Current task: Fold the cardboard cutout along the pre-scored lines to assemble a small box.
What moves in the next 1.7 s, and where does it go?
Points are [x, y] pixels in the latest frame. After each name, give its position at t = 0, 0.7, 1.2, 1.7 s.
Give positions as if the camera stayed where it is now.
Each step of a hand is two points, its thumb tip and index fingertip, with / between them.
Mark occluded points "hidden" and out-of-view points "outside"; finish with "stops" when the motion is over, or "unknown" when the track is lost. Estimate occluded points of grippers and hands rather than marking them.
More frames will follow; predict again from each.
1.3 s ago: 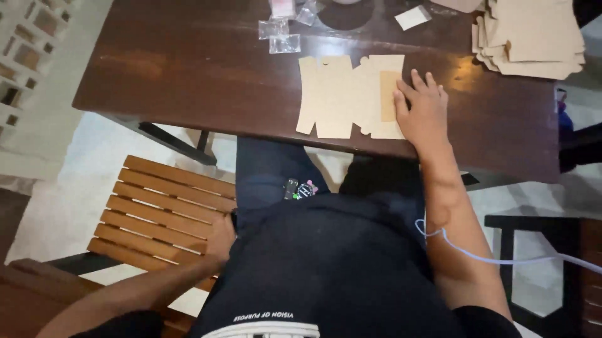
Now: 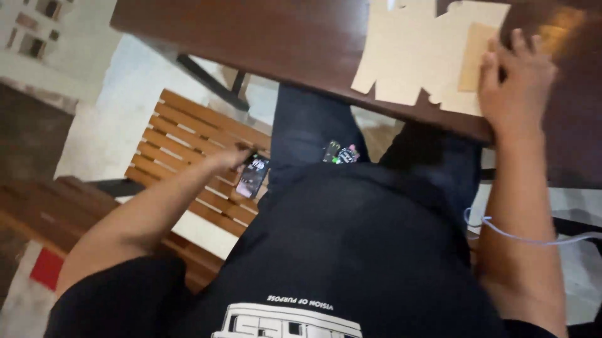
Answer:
left hand: [257, 147]/[258, 158] [443, 81]/[466, 50] unknown
right hand: [490, 59]/[491, 42] [487, 80]/[497, 54] [483, 74]/[484, 54] [479, 86]/[488, 58]

